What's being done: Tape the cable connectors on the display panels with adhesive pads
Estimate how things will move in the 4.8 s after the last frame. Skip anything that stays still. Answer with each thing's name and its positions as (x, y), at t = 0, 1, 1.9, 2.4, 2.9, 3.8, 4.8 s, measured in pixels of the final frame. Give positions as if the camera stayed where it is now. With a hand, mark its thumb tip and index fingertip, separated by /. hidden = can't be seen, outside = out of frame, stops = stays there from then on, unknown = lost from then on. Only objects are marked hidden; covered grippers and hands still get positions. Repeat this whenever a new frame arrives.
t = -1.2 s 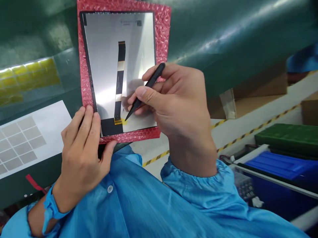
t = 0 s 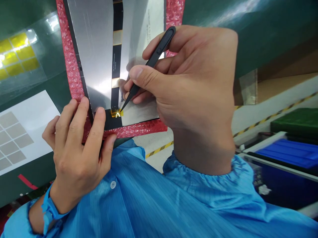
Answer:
black tweezers: (148, 67) (148, 68) (162, 61) (166, 64) (161, 71) (24, 124) (146, 78)
gray adhesive pad: (23, 141) (23, 141) (23, 141) (23, 141) (23, 141) (23, 141) (122, 116)
left hand: (110, 138)/(109, 110) (109, 137)/(108, 113) (107, 138)/(115, 116) (109, 135)/(121, 113) (131, 143)/(126, 117) (48, 152)/(24, 132) (106, 130)/(102, 115)
right hand: (113, 74)/(147, 61) (113, 70)/(146, 64) (130, 62)/(158, 61) (143, 60)/(162, 60) (143, 66)/(164, 64) (14, 129)/(22, 120) (125, 71)/(142, 64)

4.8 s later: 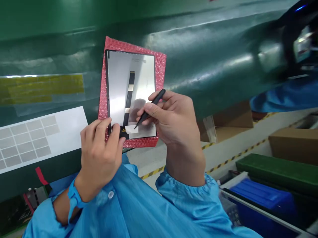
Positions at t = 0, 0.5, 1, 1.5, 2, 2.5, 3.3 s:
black tweezers: (150, 108) (148, 108) (148, 108) (148, 108) (148, 108) (148, 108) (160, 106)
left hand: (119, 138)/(119, 126) (119, 139)/(118, 125) (119, 139)/(118, 125) (120, 140)/(124, 128) (121, 140)/(124, 129) (124, 142)/(123, 130) (134, 148)/(136, 125)
right hand: (139, 103)/(148, 101) (135, 104)/(147, 104) (135, 104)/(146, 103) (134, 104)/(146, 104) (133, 104)/(146, 103) (136, 105)/(146, 104) (151, 101)/(161, 102)

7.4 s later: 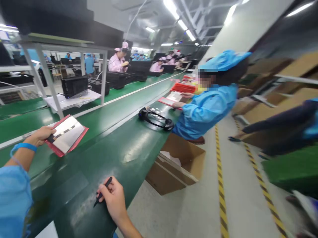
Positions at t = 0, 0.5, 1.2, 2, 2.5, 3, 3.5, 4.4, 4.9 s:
black tweezers: (103, 192) (111, 192) (119, 190) (45, 211) (47, 214) (51, 209) (50, 208) (96, 214) (104, 210)
display panel on red bubble wrap: hidden (67, 152) (92, 209) (96, 197) stops
small yellow tape piece: hidden hidden hidden hidden (47, 228) (47, 228) (46, 230) outside (97, 235)
right hand: (96, 183)/(103, 186) (110, 182)/(114, 184) (117, 181)/(123, 185) (32, 217)/(48, 204) (33, 223)/(50, 209) (39, 214)/(52, 206) (38, 213)/(50, 207) (86, 213)/(98, 210) (94, 208)/(103, 210)

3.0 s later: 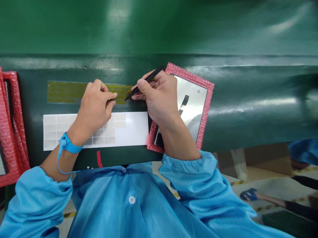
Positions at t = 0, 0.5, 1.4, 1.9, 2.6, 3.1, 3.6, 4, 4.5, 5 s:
black tweezers: (145, 83) (141, 82) (212, 119) (211, 121) (215, 121) (214, 121) (214, 121) (223, 122) (224, 121) (217, 122)
small yellow tape piece: (125, 99) (124, 100) (176, 132) (174, 133) (174, 133) (173, 133) (173, 133) (170, 133) stops
left hand: (112, 100)/(117, 98) (112, 100)/(118, 98) (153, 119)/(157, 117) (166, 140)/(173, 132) (167, 141)/(177, 132) (169, 142)/(177, 131) (170, 143)/(177, 131) (171, 145)/(176, 135) (168, 148)/(180, 134) (181, 155)/(177, 133)
right hand: (134, 78)/(139, 82) (130, 78)/(136, 83) (211, 110)/(202, 117) (202, 113)/(201, 121) (201, 115)/(208, 124) (199, 116)/(210, 123) (197, 113)/(205, 123) (208, 114)/(215, 123) (211, 113)/(215, 122) (211, 113)/(212, 121)

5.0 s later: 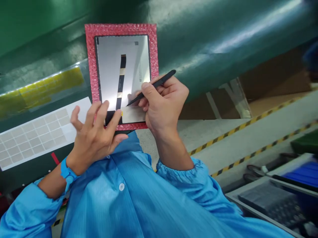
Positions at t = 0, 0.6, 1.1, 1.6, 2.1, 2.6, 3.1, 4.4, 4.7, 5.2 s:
black tweezers: (151, 88) (80, 108) (66, 113) (69, 108) (145, 86) (138, 88) (137, 90) (138, 90) (138, 90) (143, 90)
gray adhesive pad: (64, 121) (64, 121) (64, 121) (73, 127) (131, 108) (123, 114) (123, 116) (122, 116) (121, 115) (119, 114)
left hand: (128, 136)/(121, 113) (72, 144)/(63, 126) (76, 144)/(63, 124) (75, 143)/(60, 124) (109, 130)/(108, 118) (115, 129)/(111, 114) (116, 130)/(112, 115) (123, 132)/(118, 116) (122, 132)/(118, 117) (118, 131)/(117, 117)
right hand: (142, 81)/(148, 88) (67, 107)/(82, 107) (52, 116)/(67, 113) (53, 108)/(72, 105) (133, 80)/(142, 83) (122, 87)/(135, 87) (123, 91)/(131, 91) (125, 93)/(130, 92) (124, 92)/(130, 92) (131, 91)/(136, 93)

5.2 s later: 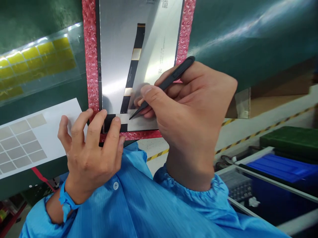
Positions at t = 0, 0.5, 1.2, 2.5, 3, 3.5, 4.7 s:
black tweezers: (162, 87) (172, 87) (169, 88) hidden outside hidden outside
display panel on red bubble wrap: (137, 61) (137, 61) (137, 61) outside outside outside outside
gray adhesive pad: (125, 119) (125, 119) (125, 119) outside outside outside outside
left hand: (117, 138)/(118, 121) (130, 140)/(128, 115) (116, 138)/(111, 115) outside outside outside outside
right hand: (140, 86)/(150, 90) (153, 82)/(163, 87) (156, 81)/(164, 85) unknown

